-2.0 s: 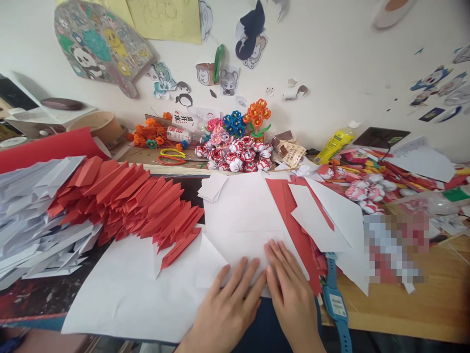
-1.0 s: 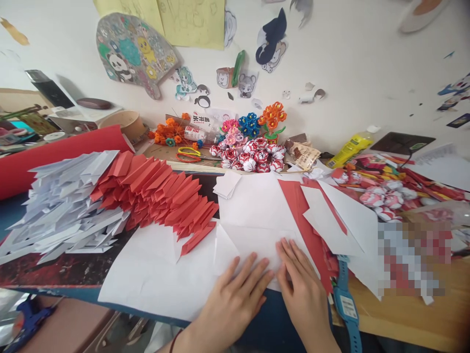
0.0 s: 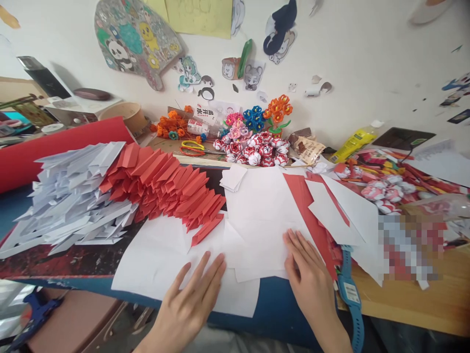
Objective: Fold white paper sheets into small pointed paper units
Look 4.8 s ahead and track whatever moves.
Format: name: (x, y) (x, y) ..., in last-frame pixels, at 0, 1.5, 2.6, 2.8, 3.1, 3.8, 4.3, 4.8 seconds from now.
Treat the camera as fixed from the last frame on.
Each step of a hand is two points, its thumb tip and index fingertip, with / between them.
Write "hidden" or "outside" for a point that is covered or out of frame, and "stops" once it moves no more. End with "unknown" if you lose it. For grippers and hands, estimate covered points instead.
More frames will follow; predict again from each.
small white paper sheet: (256, 247) (273, 245) (275, 250) (276, 249) (277, 250) (271, 252) (298, 245) (294, 246)
left hand: (214, 288)/(225, 269) (255, 256)/(269, 250) (254, 256)/(272, 253) (256, 257)/(272, 253) (270, 269)/(273, 253) (279, 280)/(282, 275) (222, 257)/(230, 253) (281, 262)/(289, 260)
right hand: (290, 256)/(284, 235) (265, 262)/(269, 264) (315, 268)/(317, 264) (318, 269)/(318, 265) (329, 276)/(319, 266) (299, 275)/(284, 271) (338, 271)/(321, 266) (313, 272)/(300, 263)

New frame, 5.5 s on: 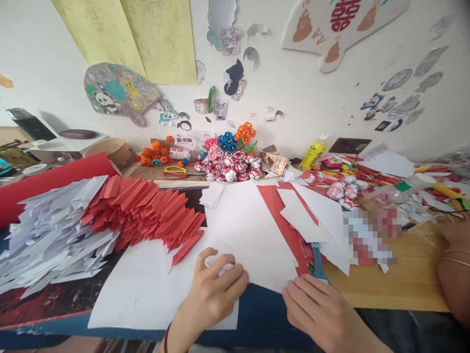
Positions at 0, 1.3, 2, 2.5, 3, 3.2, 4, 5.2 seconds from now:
small white paper sheet: (256, 265) (256, 214) (253, 191) (246, 192) (250, 188) (252, 188) (255, 188) (250, 189)
left hand: (238, 274)/(246, 278) (248, 223)/(243, 203) (241, 182)/(237, 173) (235, 185)/(242, 181) (244, 195)/(248, 192) (246, 197)/(251, 194) (245, 195)/(250, 194) (229, 184)/(234, 180)

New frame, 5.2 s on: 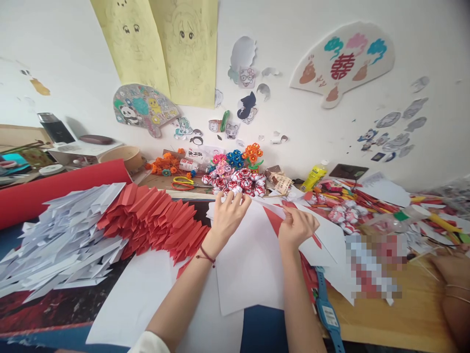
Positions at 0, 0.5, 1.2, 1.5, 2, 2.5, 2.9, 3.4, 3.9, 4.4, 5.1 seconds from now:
small white paper sheet: (260, 207) (258, 209) (254, 213) (253, 214) (254, 213) (254, 213) (253, 214) (254, 214) (253, 214) (254, 214) (251, 210)
left hand: (241, 200)/(245, 197) (247, 205)/(252, 203) (249, 211)/(248, 216) (239, 204)/(244, 206) (247, 210)/(248, 213) (247, 212)/(247, 216) (244, 210)/(245, 216) (242, 210)/(245, 215) (241, 208)/(246, 213) (242, 208)/(245, 212) (256, 218)/(257, 219)
right hand: (291, 208)/(285, 208) (272, 210)/(267, 208) (261, 218)/(258, 223) (265, 219)/(263, 225) (259, 218)/(262, 219) (259, 219)/(260, 226) (260, 221)/(261, 233) (263, 225)/(265, 236) (263, 227)/(268, 237) (264, 226)/(268, 236) (261, 222)/(262, 228)

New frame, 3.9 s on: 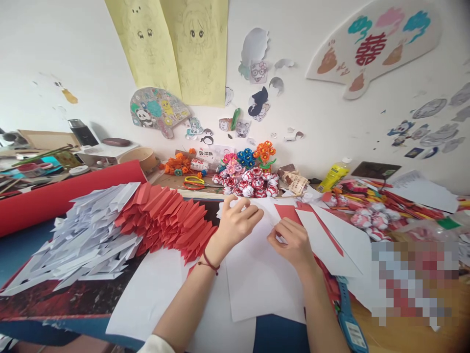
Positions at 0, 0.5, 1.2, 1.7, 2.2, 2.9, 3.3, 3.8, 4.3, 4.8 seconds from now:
small white paper sheet: (266, 217) (267, 216) (264, 211) (269, 214) (270, 215) (272, 197) (268, 211) (277, 215) (286, 216) (285, 215)
left hand: (253, 210)/(258, 215) (254, 209)/(257, 214) (269, 221)/(271, 222) (264, 217)/(265, 223) (256, 210)/(263, 216) (246, 195)/(249, 193) (251, 200)/(253, 199) (272, 218)/(272, 204) (283, 228)/(275, 202) (278, 224)/(273, 199)
right hand: (277, 230)/(282, 242) (278, 229)/(282, 241) (275, 225)/(276, 232) (277, 227)/(278, 237) (280, 229)/(280, 240) (283, 218)/(279, 217) (282, 218)/(281, 227) (285, 216)/(287, 227) (288, 217)/(289, 226) (288, 219)/(286, 223)

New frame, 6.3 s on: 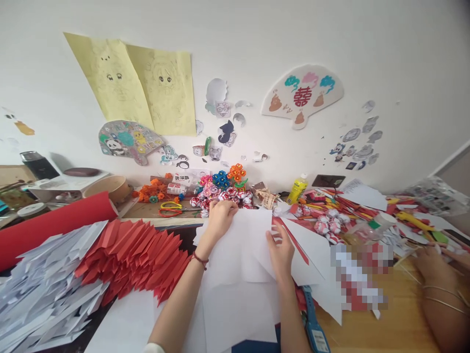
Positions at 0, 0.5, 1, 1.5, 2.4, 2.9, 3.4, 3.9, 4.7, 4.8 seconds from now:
small white paper sheet: (247, 245) (239, 237) (237, 237) (236, 236) (232, 236) (232, 237) (240, 242) (237, 254) stops
left hand: (235, 208)/(238, 210) (233, 204)/(236, 208) (237, 203)/(237, 207) (235, 203)/(235, 206) (233, 201)/(234, 203) (233, 200)/(233, 202) (224, 207)/(223, 201) (223, 215)/(222, 209) (217, 217)/(219, 214) (217, 218)/(218, 214)
right hand: (269, 231)/(273, 223) (243, 203)/(241, 205) (241, 203)/(240, 206) (239, 203)/(237, 206) (237, 200)/(236, 203) (237, 200)/(236, 202) (243, 204)/(242, 208) (244, 219)/(245, 222) (242, 222)/(243, 226) (242, 223)/(242, 227)

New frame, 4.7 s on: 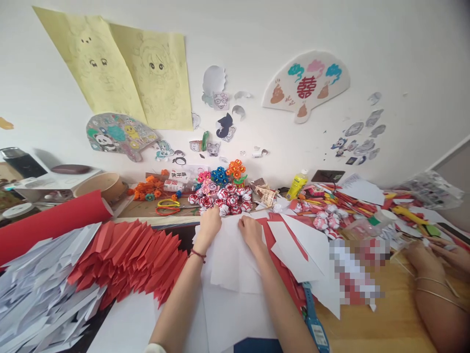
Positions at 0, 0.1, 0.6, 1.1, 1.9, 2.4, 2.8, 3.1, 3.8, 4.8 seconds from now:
left hand: (217, 216)/(218, 212) (217, 217)/(218, 213) (218, 228)/(210, 218) (213, 231)/(210, 235) (214, 233)/(209, 236) (215, 232)/(210, 235) (215, 231)/(210, 234) (216, 231)/(211, 234) (220, 233)/(213, 232) (216, 235)/(213, 238)
right hand: (242, 221)/(243, 224) (242, 222)/(242, 226) (243, 228)/(244, 234) stops

